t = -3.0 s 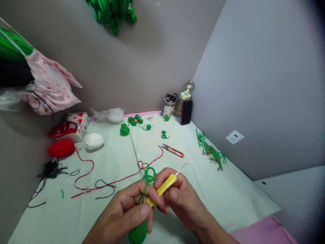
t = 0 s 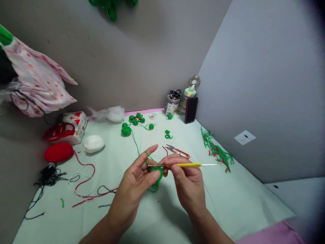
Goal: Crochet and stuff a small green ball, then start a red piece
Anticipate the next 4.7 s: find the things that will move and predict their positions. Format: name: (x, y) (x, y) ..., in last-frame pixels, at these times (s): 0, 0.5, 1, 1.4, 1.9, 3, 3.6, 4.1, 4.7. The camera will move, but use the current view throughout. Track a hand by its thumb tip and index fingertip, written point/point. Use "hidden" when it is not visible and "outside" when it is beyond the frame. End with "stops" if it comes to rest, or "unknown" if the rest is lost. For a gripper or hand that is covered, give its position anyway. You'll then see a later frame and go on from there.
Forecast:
yellow-handled crochet hook: (185, 165) (186, 163) (191, 161) (196, 178) (190, 218) (183, 185) (186, 160) (190, 158) (183, 216)
small green crochet piece: (157, 174) (159, 175) (155, 174) (153, 174) (154, 177) (154, 168) (161, 173) (158, 175) (153, 173)
left hand: (161, 168)/(156, 147) (160, 167)/(159, 147) (160, 169)/(156, 151) (153, 171)/(157, 154) (154, 176)/(158, 157) (160, 167)/(155, 150) (158, 169)/(162, 152) (158, 174)/(160, 154) (151, 172)/(161, 157)
right hand: (172, 166)/(165, 165) (175, 162)/(168, 162) (182, 161)/(173, 164) (177, 176)/(166, 175) (168, 189)/(159, 182) (163, 173)/(156, 168) (174, 161)/(167, 161) (181, 160)/(172, 165) (164, 187)/(155, 181)

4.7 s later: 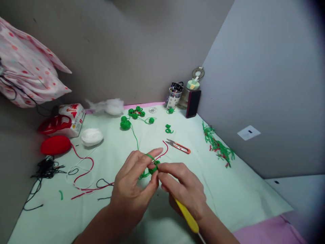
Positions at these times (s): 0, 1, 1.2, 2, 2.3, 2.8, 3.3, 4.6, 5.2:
yellow-handled crochet hook: (186, 214) (193, 164) (189, 180) (189, 154) (191, 152) (187, 210) (193, 165) (194, 152) (200, 160)
small green crochet piece: (154, 168) (162, 174) (155, 166) (162, 172) (159, 170) (156, 167) (159, 171) (158, 171) (157, 169)
left hand: (151, 167)/(163, 152) (160, 168)/(161, 150) (161, 165)/(156, 145) (164, 171)/(165, 149) (164, 172)/(164, 149) (161, 167)/(157, 142) (162, 169)/(163, 147) (161, 174)/(164, 151) (159, 172)/(164, 151)
right hand: (165, 183)/(155, 177) (177, 163)/(169, 164) (165, 169)/(159, 163) (182, 155)/(174, 158) (185, 153)/(176, 159) (165, 178)/(155, 174) (177, 163)/(168, 162) (186, 155)/(177, 160) (187, 161)/(177, 162)

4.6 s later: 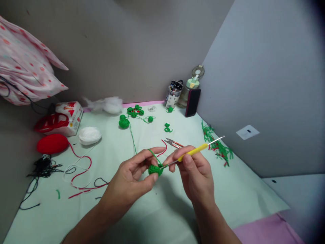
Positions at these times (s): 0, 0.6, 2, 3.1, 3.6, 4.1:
yellow-handled crochet hook: (193, 152) (198, 159) (202, 164) (188, 162) (187, 151) (196, 155)
left hand: (159, 173)/(162, 150) (157, 171)/(162, 150) (154, 163)/(155, 146) (164, 169)/(163, 149) (163, 170)/(160, 147) (158, 174)/(165, 150)
right hand: (185, 154)/(176, 159) (185, 161)/(176, 161) (187, 161)/(180, 160) (174, 161)/(167, 160) (180, 152)/(173, 156) (187, 161)/(179, 166)

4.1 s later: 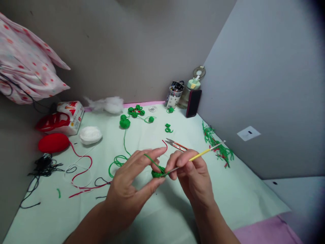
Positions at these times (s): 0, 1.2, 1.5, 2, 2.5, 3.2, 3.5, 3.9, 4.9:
yellow-handled crochet hook: (197, 156) (180, 223) (175, 213) (201, 165) (198, 157) (204, 185) (203, 185) (196, 190) (175, 209)
small green crochet piece: (159, 173) (154, 162) (159, 168) (160, 172) (158, 169) (155, 165) (156, 165) (154, 163) (162, 170)
left hand: (159, 175)/(166, 151) (152, 163)/(153, 147) (160, 169)/(154, 141) (160, 170)/(157, 142) (160, 169)/(155, 141) (156, 166)/(154, 145) (155, 166)/(154, 145) (153, 165)/(154, 146) (162, 171)/(154, 140)
right hand: (188, 162)/(180, 166) (160, 178)/(152, 177) (162, 179)/(152, 184) (184, 165)/(174, 164) (185, 159)/(177, 161) (179, 177)/(168, 172) (178, 176)/(167, 172) (175, 177)/(163, 175) (162, 177)/(154, 175)

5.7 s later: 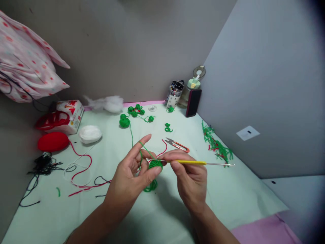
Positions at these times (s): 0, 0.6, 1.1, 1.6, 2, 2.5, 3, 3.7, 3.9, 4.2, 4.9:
yellow-handled crochet hook: (189, 162) (193, 172) (195, 160) (191, 177) (200, 165) (200, 166) (199, 173) (195, 181) (195, 164) (195, 162) (192, 167)
left hand: (160, 164)/(149, 136) (163, 167)/(158, 141) (160, 164)/(157, 141) (162, 163)/(160, 149) (158, 157)/(157, 148) (159, 160)/(156, 158) (158, 161)/(154, 159) (163, 161)/(159, 150) (162, 160)/(160, 152) (163, 163)/(156, 161) (162, 164)/(155, 162)
right hand: (172, 161)/(164, 160) (174, 166)/(166, 163) (179, 161)/(172, 159) (167, 165)/(161, 162) (183, 158)/(174, 159) (181, 161)/(172, 162) (176, 165)/(168, 165) (173, 167)/(165, 165) (178, 161)/(170, 164) (180, 160)/(170, 165) (173, 163)/(164, 167)

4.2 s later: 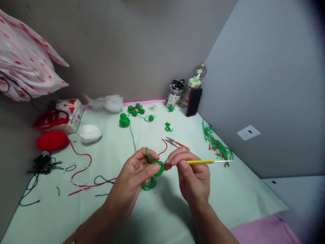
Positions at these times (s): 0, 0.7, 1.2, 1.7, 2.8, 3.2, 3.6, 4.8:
yellow-handled crochet hook: (196, 162) (193, 167) (179, 199) (190, 151) (219, 140) (153, 165) stops
small green crochet piece: (158, 168) (157, 168) (155, 180) (156, 168) (134, 163) (149, 158) (153, 138) (135, 161)
white fiber stuffing: (109, 103) (109, 103) (109, 103) (109, 103) (109, 103) (109, 103) (109, 103) (102, 104)
left hand: (163, 163)/(156, 161) (162, 163)/(156, 162) (167, 169)/(154, 138) (162, 164)/(163, 146) (137, 153)/(134, 155) (150, 157)/(148, 156) (144, 153)/(146, 153) (103, 159)/(113, 146)
right hand: (181, 160)/(171, 165) (173, 163)/(164, 167) (162, 174)/(156, 168) (182, 152)/(174, 158) (209, 143)/(199, 148) (144, 166)/(141, 149) (151, 141)/(150, 135) (101, 108)/(103, 102)

